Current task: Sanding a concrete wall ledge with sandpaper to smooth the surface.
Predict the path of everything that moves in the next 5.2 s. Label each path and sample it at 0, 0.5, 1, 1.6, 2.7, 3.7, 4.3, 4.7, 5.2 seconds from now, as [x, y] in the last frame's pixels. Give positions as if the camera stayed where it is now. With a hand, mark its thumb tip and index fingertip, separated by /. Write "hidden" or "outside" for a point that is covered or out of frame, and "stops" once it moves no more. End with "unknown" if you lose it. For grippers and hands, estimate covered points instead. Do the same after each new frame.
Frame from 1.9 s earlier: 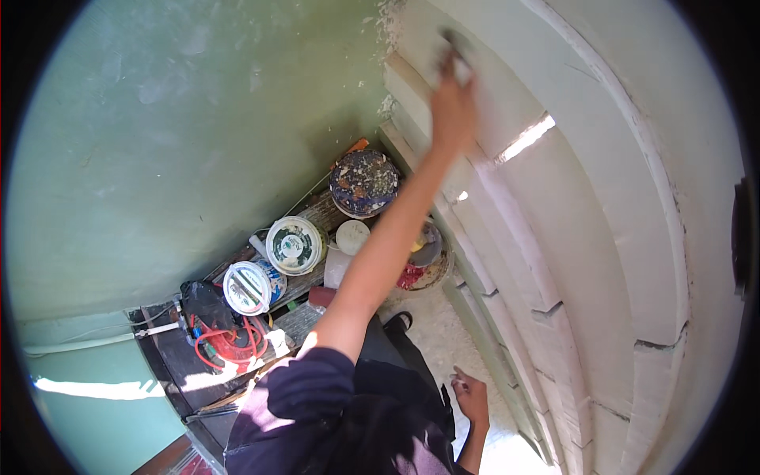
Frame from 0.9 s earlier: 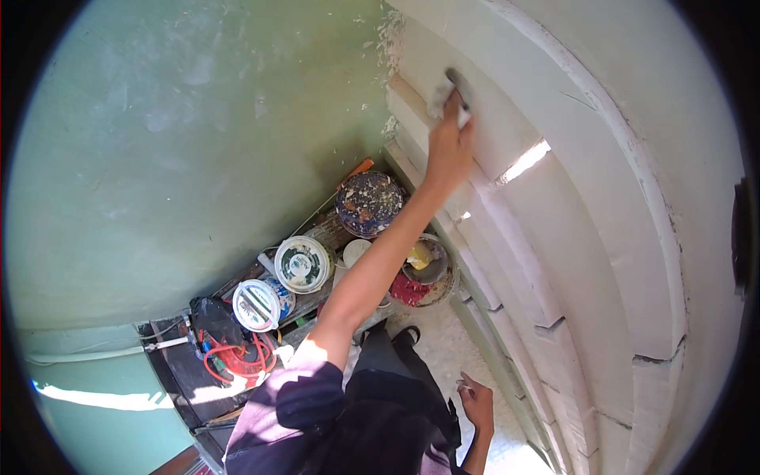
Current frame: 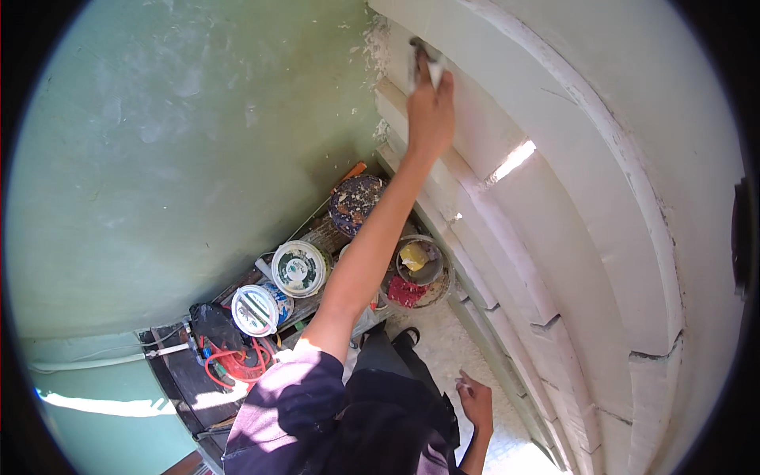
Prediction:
grey sandpaper strip: [424, 62] [420, 64] [425, 73] [452, 88] [504, 136] [485, 159] [504, 138] [505, 137] [485, 151]
left hand: [443, 78]/[417, 55] [445, 86]/[428, 63] [441, 87]/[420, 58] [473, 117]/[456, 86] [526, 167]/[511, 125] [502, 184]/[499, 146] [523, 168]/[510, 128] [522, 161]/[510, 121] [502, 168]/[490, 135]
right hand: [459, 386]/[460, 371] [460, 387]/[461, 374] [454, 388]/[456, 374] [446, 379]/[449, 363] [453, 389]/[456, 375] [446, 395]/[450, 382] [447, 394]/[451, 382] [458, 387]/[462, 373] [452, 384]/[457, 369]

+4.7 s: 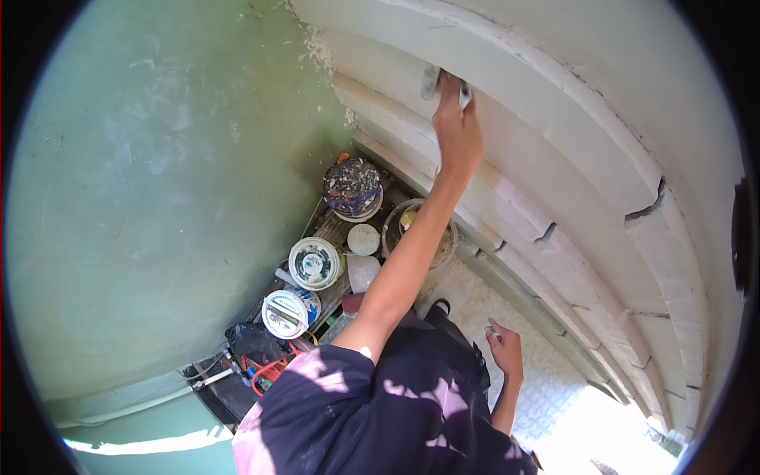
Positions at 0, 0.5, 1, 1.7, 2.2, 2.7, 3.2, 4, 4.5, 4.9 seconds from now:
grey sandpaper strip: [444, 84] [433, 102] [429, 88] [429, 107] [430, 91] [438, 101] [427, 120] [504, 248] [583, 219] [600, 198]
left hand: [465, 98]/[444, 71] [451, 110]/[433, 88] [449, 105]/[431, 83] [445, 121]/[427, 99] [454, 112]/[437, 90] [455, 115]/[439, 89] [437, 142]/[428, 127] [489, 278]/[488, 233] [575, 250]/[553, 190] [612, 229]/[578, 167]
right hand: [489, 331]/[491, 318] [483, 330]/[484, 316] [485, 325]/[486, 312] [481, 330]/[482, 316] [482, 329]/[484, 316] [484, 328]/[485, 315] [491, 309]/[491, 294] [488, 284]/[508, 262] [573, 267]/[598, 246] [590, 255]/[611, 235]

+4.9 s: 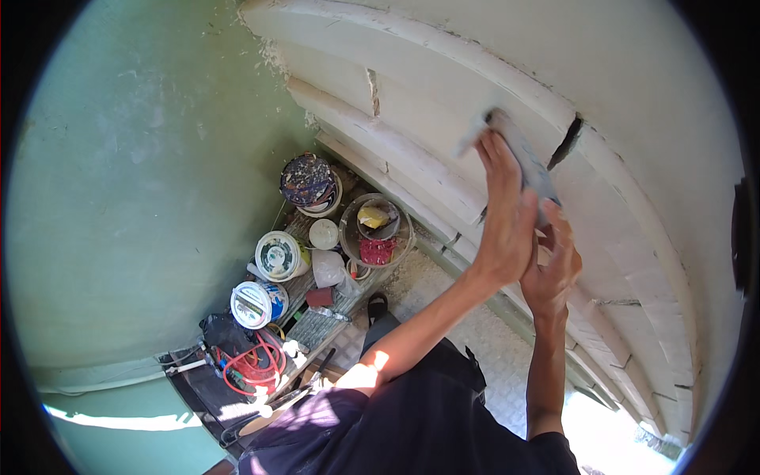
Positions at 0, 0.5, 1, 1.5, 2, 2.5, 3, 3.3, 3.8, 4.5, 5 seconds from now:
grey sandpaper strip: [522, 160] [508, 140] [499, 131] [504, 134] [579, 202] [550, 171] [504, 99] [524, 118] [427, 56] [449, 73] [331, 26]
left hand: [533, 189]/[493, 131] [510, 157]/[468, 111] [490, 141]/[447, 97] [512, 153]/[460, 104] [596, 221]/[548, 144] [569, 180]/[503, 115] [508, 84]/[429, 50] [531, 108]/[451, 69] [395, 32]/[341, 30] [456, 71]/[405, 34] [342, 14]/[302, 12]
right hand: [526, 229]/[540, 201] [527, 216]/[527, 181] [518, 216]/[523, 176] [525, 219]/[529, 182] [567, 292]/[596, 276] [556, 265]/[583, 237] [537, 207]/[550, 161] [552, 226]/[570, 184] [465, 133]/[467, 81] [500, 138]/[506, 110] [363, 66]/[348, 50]

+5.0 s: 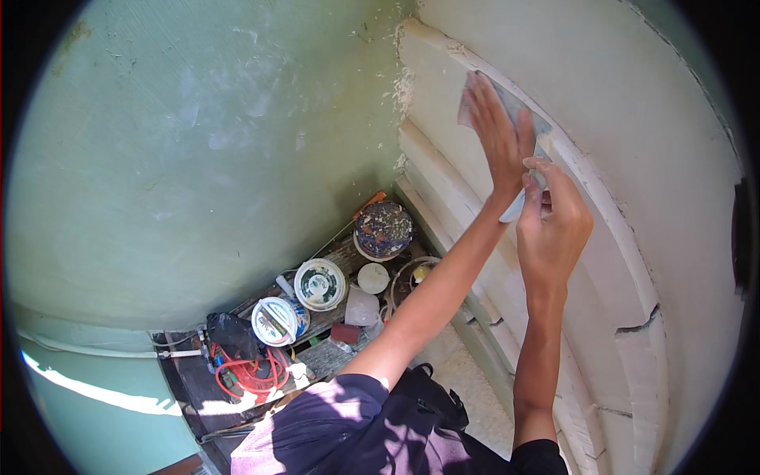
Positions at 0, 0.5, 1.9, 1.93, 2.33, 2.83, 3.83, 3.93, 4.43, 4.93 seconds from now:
grey sandpaper strip: [513, 121] [546, 158] [493, 116] [491, 109] [472, 115] [485, 123] [481, 126] [483, 121] [483, 121] [471, 108]
left hand: [519, 108]/[473, 75] [525, 129]/[516, 99] [500, 96]/[457, 60] [499, 93]/[457, 57] [445, 73]/[409, 56] [458, 76]/[444, 64] [490, 125]/[461, 94] [495, 123]/[465, 94] [487, 114]/[456, 82] [458, 73]/[428, 58]
right hand: [536, 191]/[533, 170] [558, 206]/[567, 184] [522, 168]/[523, 150] [522, 169]/[523, 151] [495, 160]/[495, 143] [513, 159]/[512, 139] [503, 174]/[495, 154] [509, 171]/[502, 152] [511, 169]/[506, 149] [499, 146]/[491, 128]

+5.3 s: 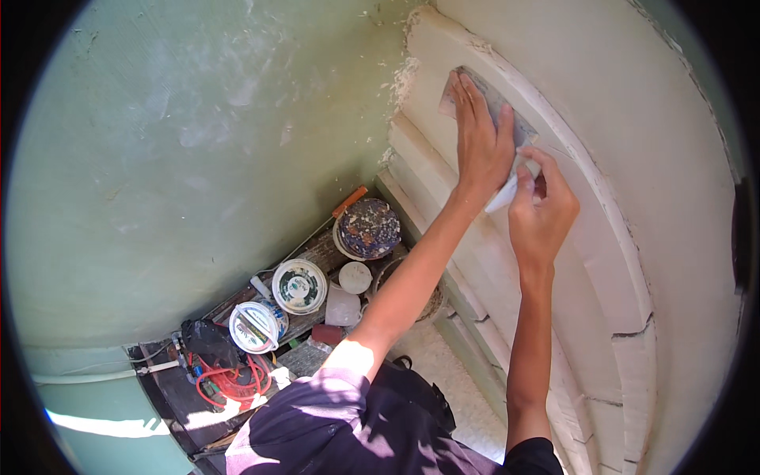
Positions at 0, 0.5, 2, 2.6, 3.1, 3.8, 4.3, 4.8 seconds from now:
grey sandpaper strip: [503, 125] [497, 134] [514, 133] [492, 94] [466, 86] [520, 152] [569, 293] [455, 364]
left hand: [504, 111]/[463, 79] [483, 123]/[457, 91] [513, 127]/[483, 77] [484, 80]/[446, 44] [455, 57]/[423, 32] [508, 109]/[473, 74] [557, 288]/[559, 232] [425, 330]/[420, 327]
right hand: [527, 177]/[522, 156] [531, 181]/[523, 153] [540, 179]/[536, 159] [526, 140]/[519, 115] [492, 109]/[482, 89] [542, 203]/[545, 178] [573, 355]/[580, 342] [475, 398]/[477, 386]

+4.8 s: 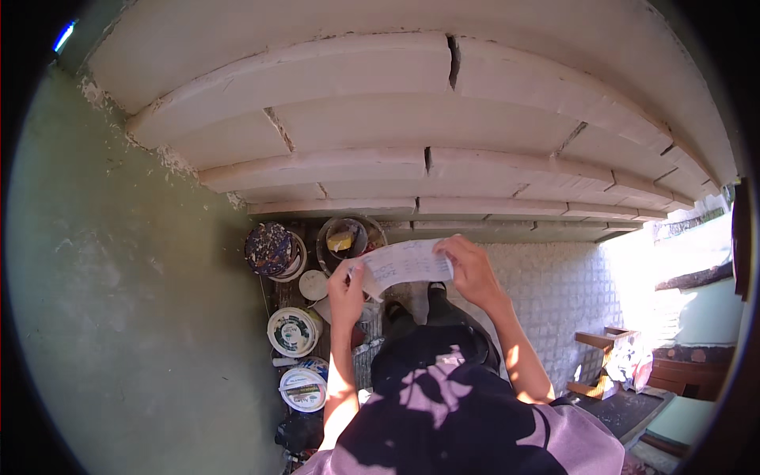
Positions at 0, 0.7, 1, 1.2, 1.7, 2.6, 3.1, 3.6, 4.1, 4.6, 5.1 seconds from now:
grey sandpaper strip: [404, 261] [518, 237] [570, 173] [579, 140] [576, 109] [573, 101] [542, 104] [560, 106] [599, 122] [596, 121] [622, 135]
left hand: [356, 265]/[356, 267] [504, 252]/[499, 248] [537, 172]/[528, 170] [539, 128]/[529, 127] [537, 96]/[527, 102] [536, 94]/[530, 101] [476, 106]/[469, 114] [495, 106]/[490, 113] [563, 112]/[558, 117] [558, 118]/[550, 124] [595, 126]/[587, 134]
right hand: [450, 264]/[436, 256] [547, 217]/[549, 202] [600, 184]/[597, 173] [608, 154]/[607, 145] [589, 136]/[605, 118] [584, 99]/[609, 111] [550, 95]/[592, 110] [581, 96]/[612, 117] [639, 127]/[643, 142] [628, 125]/[630, 132] [644, 132]/[644, 144]

